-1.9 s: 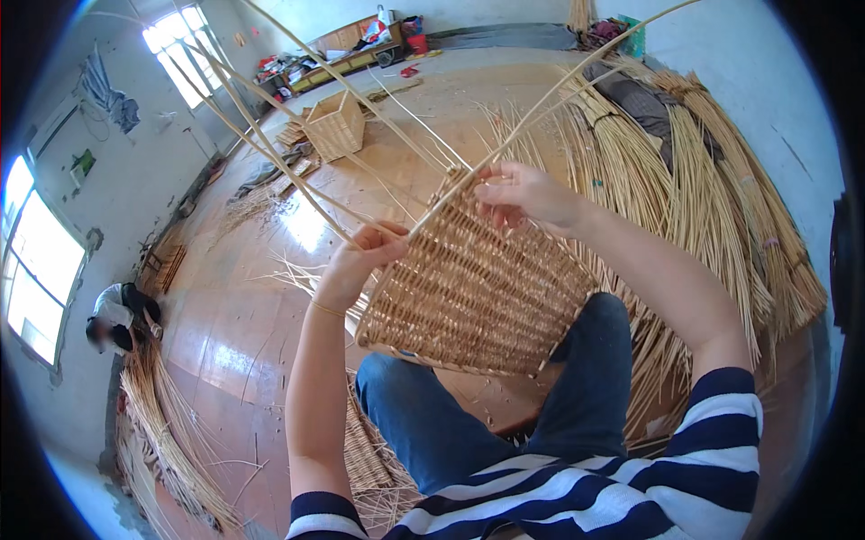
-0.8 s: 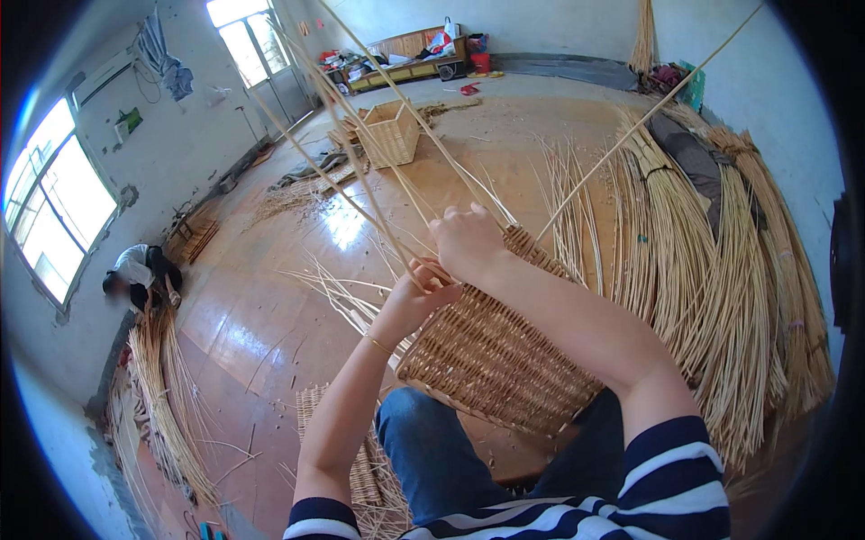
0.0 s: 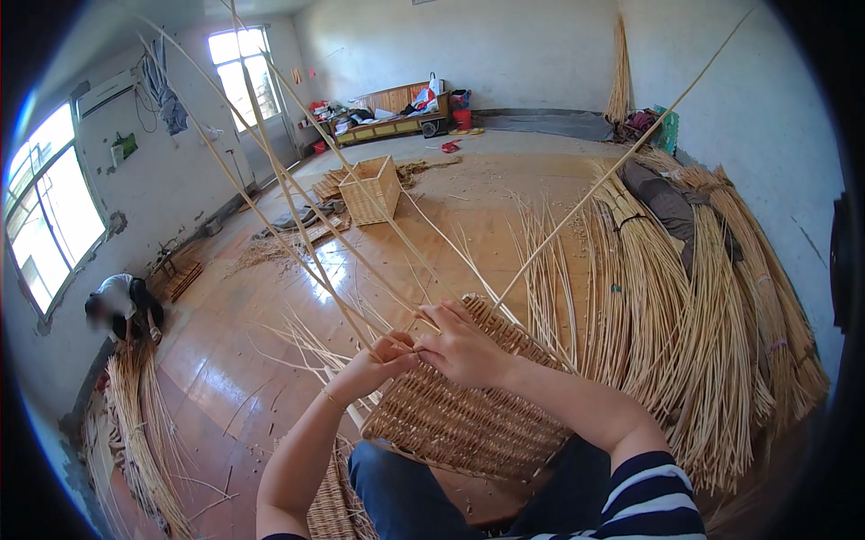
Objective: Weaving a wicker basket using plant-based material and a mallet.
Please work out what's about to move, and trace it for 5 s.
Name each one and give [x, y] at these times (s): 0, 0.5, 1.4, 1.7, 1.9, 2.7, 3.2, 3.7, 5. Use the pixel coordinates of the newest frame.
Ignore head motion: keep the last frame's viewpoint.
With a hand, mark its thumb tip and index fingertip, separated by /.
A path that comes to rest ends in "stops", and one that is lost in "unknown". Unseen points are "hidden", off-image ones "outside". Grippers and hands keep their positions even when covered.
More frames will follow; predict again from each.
left hand: [414, 357]/[415, 351] [423, 353]/[424, 341] [428, 346]/[436, 340] [448, 328]/[449, 336] [442, 328]/[448, 328] [441, 333]/[447, 329] [434, 336]/[441, 336] [430, 336]/[437, 339] [429, 341]/[430, 329]
right hand: [426, 355]/[421, 345] [337, 337]/[294, 266] [462, 305]/[521, 263] [460, 313]/[513, 272] [495, 322]/[517, 291] [463, 315]/[470, 304] [510, 316]/[513, 315] [409, 279]/[414, 275] [410, 310]/[399, 289]

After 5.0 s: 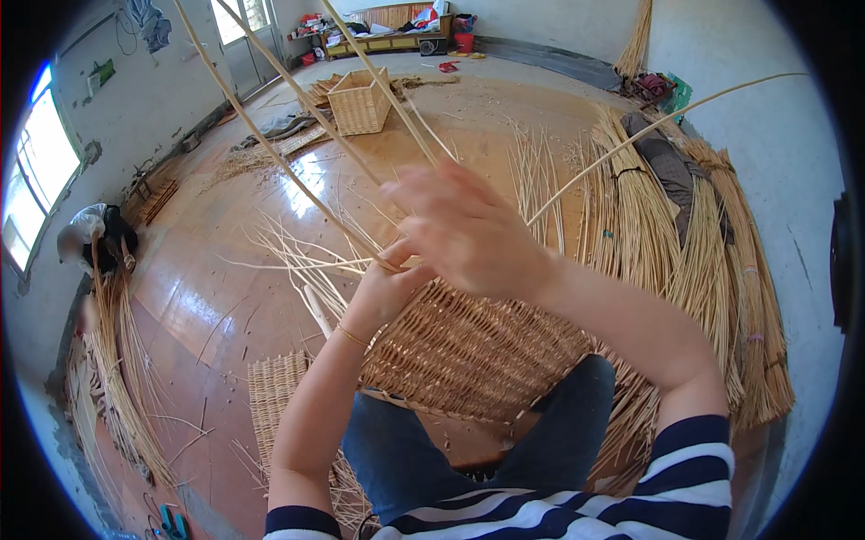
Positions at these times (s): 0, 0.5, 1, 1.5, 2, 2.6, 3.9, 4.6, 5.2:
partly woven wicker basket: [470, 344] [470, 336] [464, 335] [464, 327] [467, 332] [478, 328] [489, 325] [483, 321] [481, 321]
left hand: [436, 262]/[436, 249] [431, 268]/[430, 250] [415, 234]/[437, 246] [446, 257]/[456, 250] [463, 267]/[470, 243] [453, 271]/[460, 250] [462, 241]/[463, 234] stops
right hand: [425, 224]/[414, 196] [324, 281]/[248, 245] [459, 203]/[517, 137] [477, 225]/[544, 175] [464, 236]/[516, 188] [494, 235]/[499, 226] [448, 145]/[446, 160] [373, 153]/[378, 174] [387, 182]/[374, 129]

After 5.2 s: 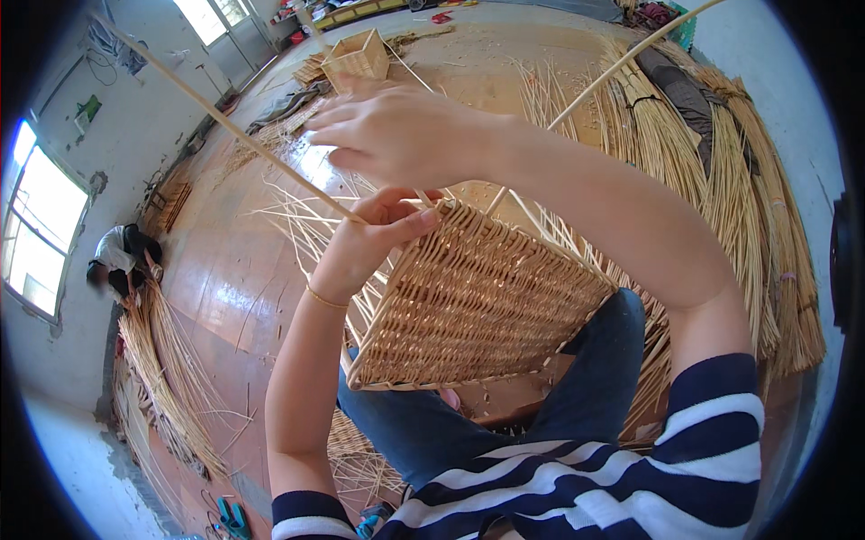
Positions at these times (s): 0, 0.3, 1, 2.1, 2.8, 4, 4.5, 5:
partly woven wicker basket: [470, 297] [472, 295] [470, 304] [464, 313] [511, 287] [477, 303] [482, 304] [486, 301]
thick wooden stick: hidden hidden hidden hidden hidden [694, 313] [673, 272] [628, 254]
left hand: [430, 214]/[435, 196] [429, 212]/[433, 198] [440, 230]/[437, 194] [351, 328]/[352, 309] [391, 349]/[387, 329] [335, 302]/[337, 286] [349, 305]/[353, 287] [356, 307]/[362, 287]
right hand: [339, 165]/[314, 111] [392, 138]/[395, 73] [473, 157]/[522, 103] [444, 290]/[457, 270] [437, 317]/[454, 291] [683, 340]/[690, 342] [646, 332]/[649, 317] [626, 291]/[616, 279]

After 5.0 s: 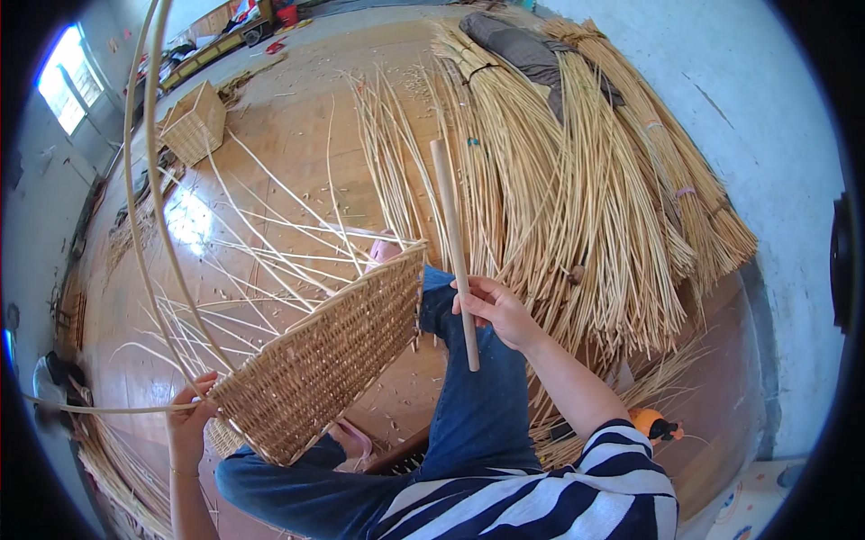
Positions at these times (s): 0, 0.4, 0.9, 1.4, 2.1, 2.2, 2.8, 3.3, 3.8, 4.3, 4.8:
partly woven wicker basket: [324, 354] [318, 363] [312, 373] [305, 375] [290, 387] [284, 387] [275, 388] [275, 385] [263, 392] [268, 389] [273, 388]
thick wooden stick: [456, 254] [430, 268] [415, 289] [412, 280] [324, 213] [315, 220] [171, 305] [170, 324] [166, 324] [172, 325] [174, 320]
left hand: [210, 402]/[209, 382] [213, 403]/[214, 383] [212, 391]/[213, 373] [215, 388]/[213, 368] [230, 392]/[227, 372] [231, 391]/[227, 372] [240, 399]/[228, 375] [237, 391]/[219, 353] [234, 384]/[226, 353] [236, 391]/[224, 358] [231, 382]/[224, 353]
right hand: [465, 296]/[452, 284] [439, 280]/[414, 273] [419, 272]/[401, 248] [421, 272]/[400, 256] [311, 241]/[316, 244] [302, 250]/[308, 253] [171, 331]/[182, 331] [174, 341]/[187, 343] [171, 339]/[183, 344] [178, 342]/[189, 347] [182, 323]/[192, 334]

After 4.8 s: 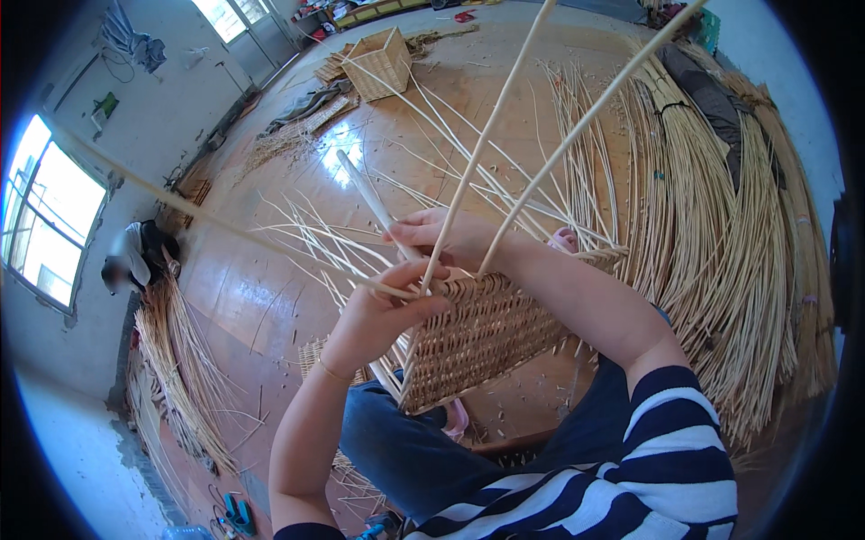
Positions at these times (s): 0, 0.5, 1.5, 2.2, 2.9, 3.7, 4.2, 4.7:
partly woven wicker basket: [489, 328] [492, 328] [458, 323] [456, 312] [476, 309] [510, 305] [520, 309] [496, 336]
thick wooden stick: [383, 219] [377, 224] [367, 218] [357, 204] [374, 213] [371, 223] [364, 239] [346, 249]
left hand: [441, 306]/[444, 273] [445, 287]/[448, 260] [438, 301]/[438, 263] [438, 292]/[424, 275] [423, 278]/[420, 277] [408, 290]/[423, 283] [406, 289]/[417, 285] [421, 309]/[427, 306]
right hand: [397, 225]/[394, 242] [437, 226]/[430, 190] [459, 262]/[450, 242] [454, 261]/[456, 253] [508, 222]/[472, 223] [462, 302]/[466, 288] [448, 297]/[442, 287] [480, 307]/[482, 304]

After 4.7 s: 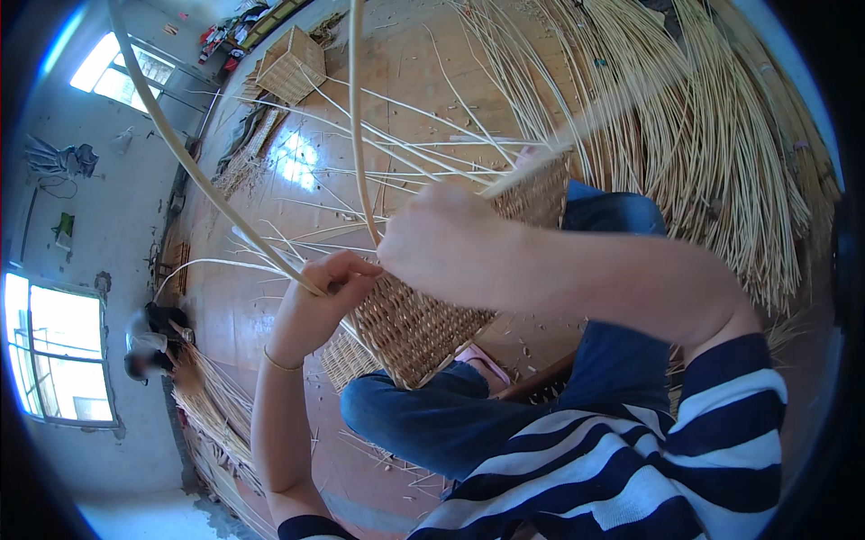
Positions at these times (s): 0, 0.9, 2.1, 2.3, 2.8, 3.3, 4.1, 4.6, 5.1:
partly woven wicker basket: [453, 283] [437, 274] [449, 293] [431, 309] [440, 293] [441, 292] [456, 285] [459, 262] [474, 227]
thick wooden stick: [274, 256] [293, 246] [278, 262] [275, 263] [267, 267] [267, 268] [246, 336] [286, 345] [324, 341]
left hand: [367, 284]/[374, 279] [380, 302]/[384, 290] [377, 273]/[383, 260] [374, 275]/[381, 260] [375, 257]/[378, 258] [375, 266]/[375, 261] [344, 306]/[349, 323] [333, 320]/[357, 332] [399, 277]/[394, 325]
right hand: [422, 261]/[424, 256] [407, 293]/[349, 258] [401, 195]/[411, 216] [333, 214]/[342, 217] [353, 171]/[369, 162] [438, 195]/[446, 194] [445, 257]/[450, 254] [412, 262]/[425, 254] [432, 260]/[442, 255]

